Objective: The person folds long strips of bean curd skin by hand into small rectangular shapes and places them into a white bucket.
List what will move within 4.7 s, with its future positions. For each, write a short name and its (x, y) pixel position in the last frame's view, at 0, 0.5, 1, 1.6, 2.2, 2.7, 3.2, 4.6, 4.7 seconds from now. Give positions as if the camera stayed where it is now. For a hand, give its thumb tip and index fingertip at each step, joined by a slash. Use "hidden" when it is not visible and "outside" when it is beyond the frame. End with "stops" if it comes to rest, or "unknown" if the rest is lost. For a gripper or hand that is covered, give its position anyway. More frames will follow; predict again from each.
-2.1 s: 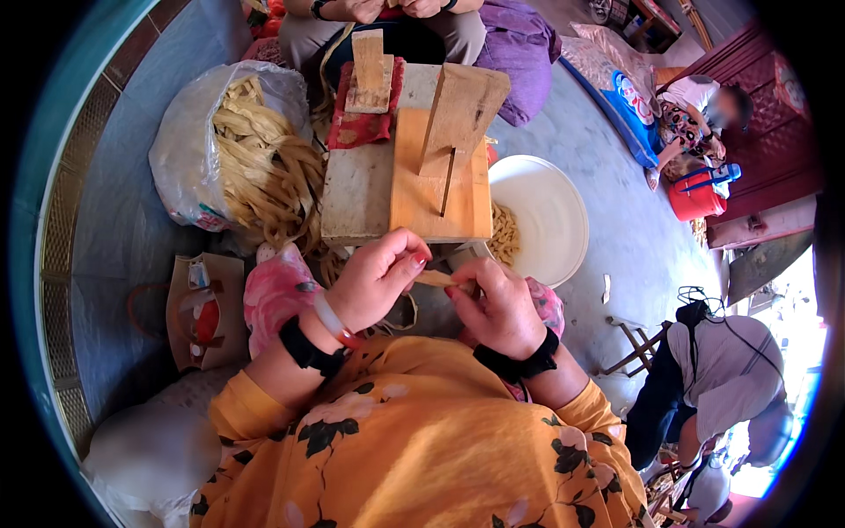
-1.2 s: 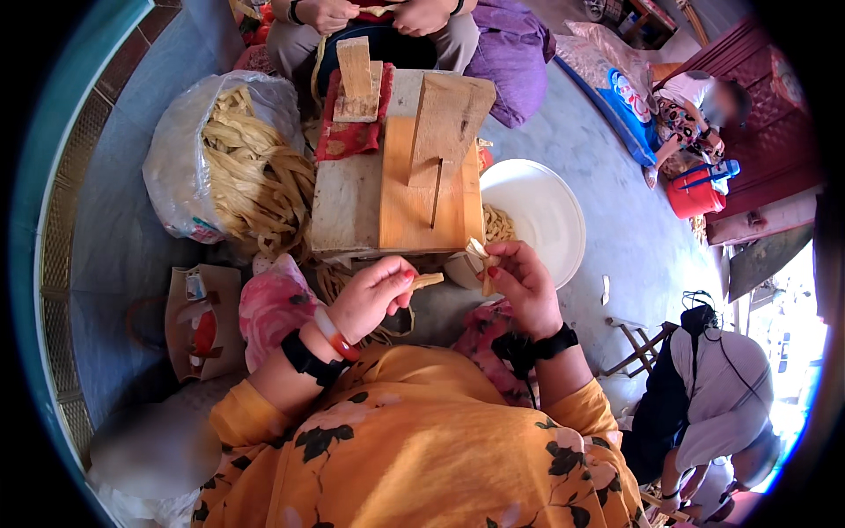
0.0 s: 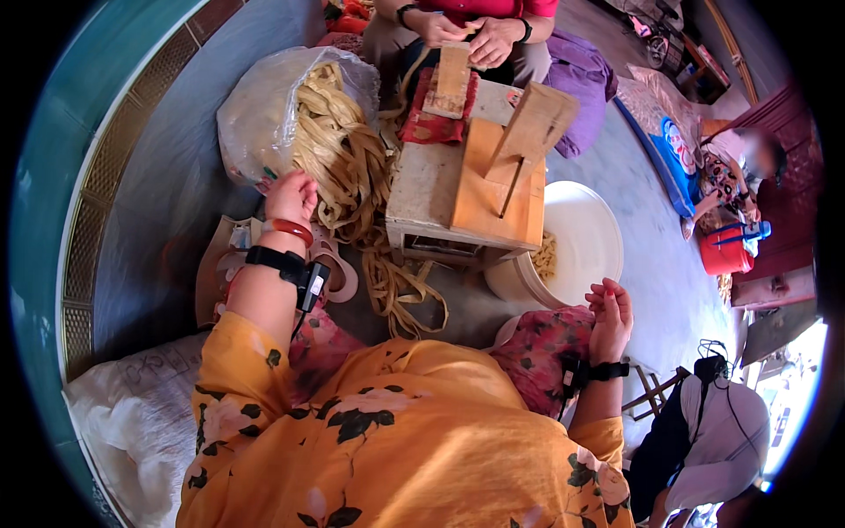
long bean curd skin strip: hidden hidden (347, 178) (436, 262) (504, 313) (491, 309) (450, 285) (511, 298) (495, 276)
left hand: (301, 173)/(303, 172) (340, 179)/(335, 183) (343, 156)/(352, 164) (509, 347)/(517, 343) (458, 314)/(463, 282) (459, 345)/(457, 339) (413, 226)/(427, 226) (486, 287)/(490, 303) (482, 273)/(501, 272)
right hand: (611, 292)/(606, 281) (611, 303)/(609, 292) (600, 297)/(600, 287) (494, 365)/(497, 305) (585, 376)/(563, 355) (550, 332)/(549, 311) (472, 339)/(473, 315) (547, 319)/(544, 312) (507, 337)/(498, 326)

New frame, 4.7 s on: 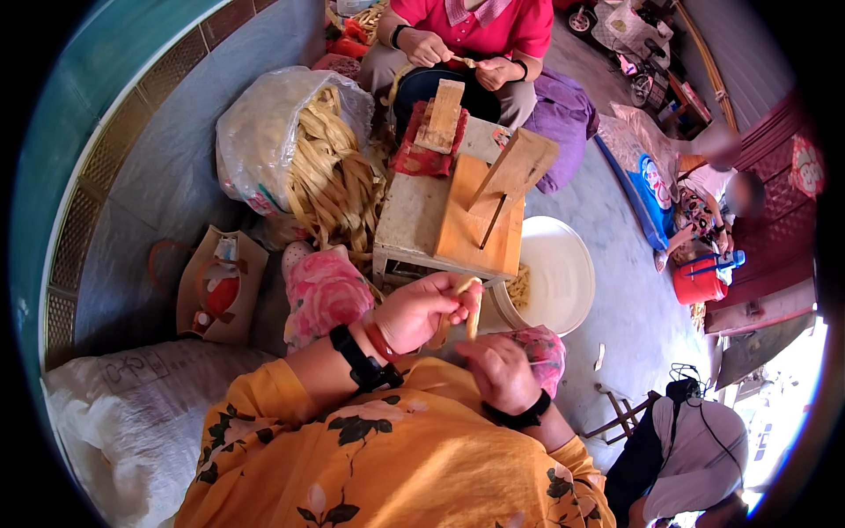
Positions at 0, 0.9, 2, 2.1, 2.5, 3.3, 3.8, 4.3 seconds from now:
long bean curd skin strip: (471, 301) (474, 324) (450, 313) (448, 313) (478, 271) (478, 293) (464, 352) (453, 372)
left hand: (460, 297)/(477, 297) (465, 324)/(467, 314) (454, 277)/(451, 271) (448, 276)/(444, 275) (459, 263)/(454, 276) (480, 325)/(492, 308) (457, 356)/(471, 338) (466, 392)/(457, 384)
right hand: (481, 358)/(473, 347) (475, 332)/(472, 312) (461, 333)/(476, 324) (469, 330)/(480, 321) (503, 289)/(504, 276) (492, 320)/(478, 305) (475, 345)/(475, 342) (479, 375)/(474, 391)

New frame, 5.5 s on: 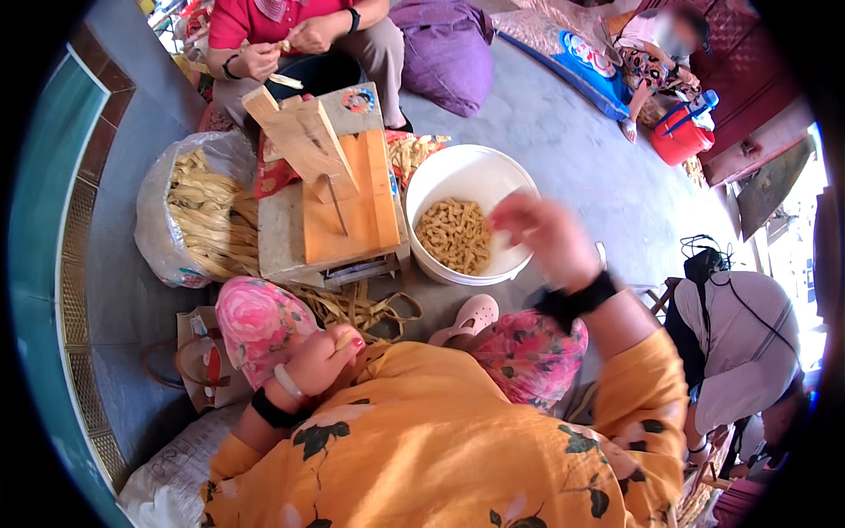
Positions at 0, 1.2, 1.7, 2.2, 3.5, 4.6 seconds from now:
long bean curd skin strip: (346, 339) (345, 313) (383, 330) (352, 306) (348, 278) (346, 294)
left hand: (358, 342)/(358, 346) (341, 333)/(345, 312) (372, 333)/(373, 316) (350, 313)/(355, 302) (333, 276)/(335, 284) (338, 318)/(344, 288)
right hand: (509, 234)/(497, 218) (352, 359)/(340, 355) (388, 306)/(384, 308) (372, 305)/(365, 292) (377, 276)/(371, 269) (360, 349)/(343, 336)

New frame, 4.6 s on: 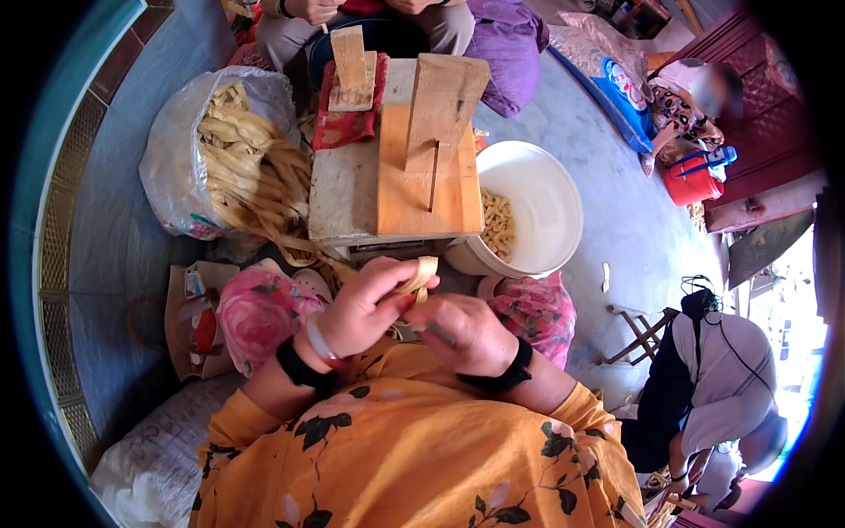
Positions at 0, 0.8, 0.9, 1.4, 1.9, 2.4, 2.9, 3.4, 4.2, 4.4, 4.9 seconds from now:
long bean curd skin strip: (421, 275) (433, 319) (426, 304) (427, 300) (422, 286) (406, 296) (426, 263) (429, 224) (435, 332) (409, 289) (422, 318)
left hand: (407, 300)/(421, 268) (419, 313)/(431, 297) (416, 309)/(426, 295) (419, 306)/(423, 292) (417, 297)/(419, 285) (383, 246)/(386, 245) (400, 250)/(395, 261) (413, 230)/(407, 226) (409, 357)/(430, 352) (405, 304)/(421, 290) (420, 323)/(423, 311)
right hand: (424, 336)/(414, 320) (437, 294)/(434, 292) (434, 305)/(428, 291) (438, 311)/(434, 294) (433, 302)/(437, 293) (433, 313)/(435, 311) (461, 269)/(465, 261) (499, 220)/(496, 194) (489, 334)/(475, 332) (430, 363)/(415, 352) (430, 293)/(430, 290)

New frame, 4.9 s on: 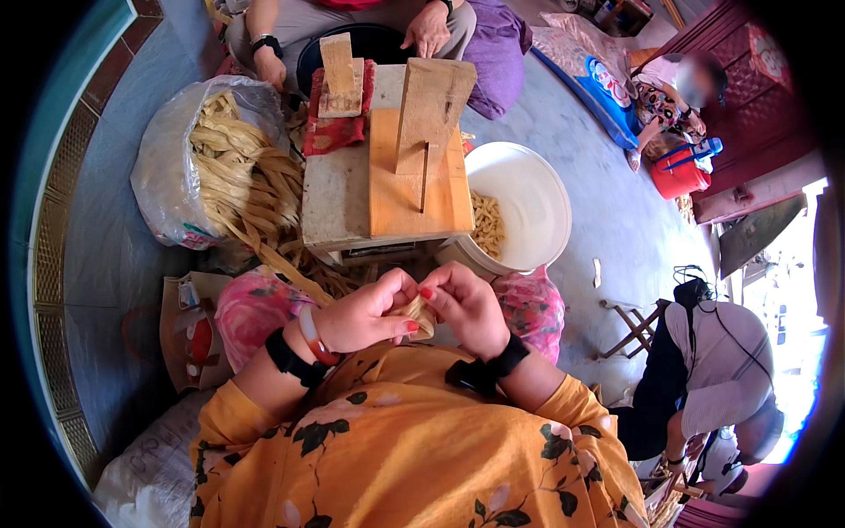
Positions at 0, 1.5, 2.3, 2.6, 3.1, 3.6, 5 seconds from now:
long bean curd skin strip: (419, 317) (398, 293) (413, 193) (293, 253) (366, 208) (386, 348) (418, 342)
left hand: (417, 322)/(419, 310) (388, 255)/(389, 249) (392, 189)/(386, 190) (403, 262)/(403, 251) (232, 214)/(230, 211) (464, 464)/(478, 451) (417, 336)/(426, 329)
right hand: (425, 292)/(425, 289) (423, 304)/(433, 300) (463, 198)/(461, 192) (425, 270)/(409, 244) (608, 231)/(600, 222) (519, 266)/(515, 255) (424, 326)/(425, 318)

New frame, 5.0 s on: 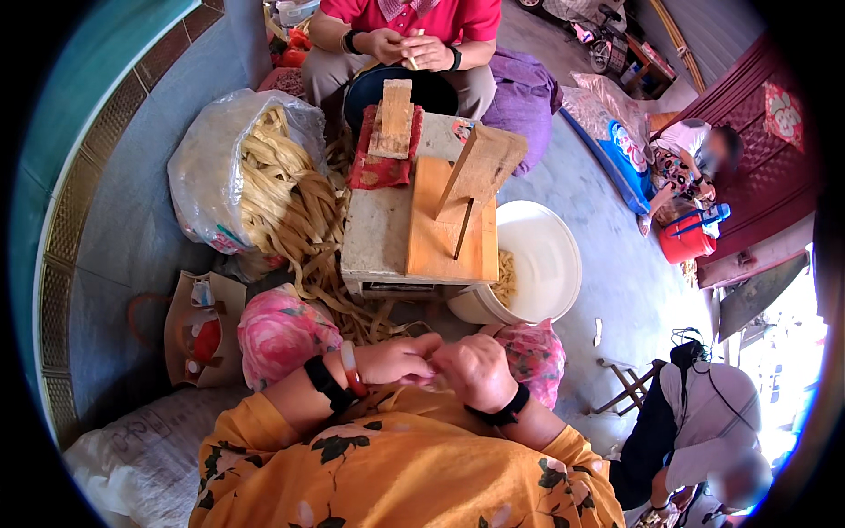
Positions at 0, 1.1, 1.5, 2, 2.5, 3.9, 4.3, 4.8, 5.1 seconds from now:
long bean curd skin strip: (433, 376) (443, 336) (429, 338) (441, 323) (455, 254) (436, 299) (449, 336) (451, 321) (448, 320)
left hand: (432, 371)/(441, 366) (435, 342)/(438, 334) (413, 300)/(417, 302) (419, 310)/(416, 316) (432, 246)/(424, 239) (422, 314)/(445, 299) (443, 345)/(445, 332) (444, 329)/(446, 318) (439, 325)/(443, 316)
right hand: (441, 362)/(445, 355) (449, 349)/(451, 347) (453, 351)/(458, 360) (472, 333)/(475, 326) (484, 258)/(485, 253) (449, 354)/(443, 343) (456, 322)/(451, 322) (469, 323)/(467, 307) (453, 337)/(454, 325)

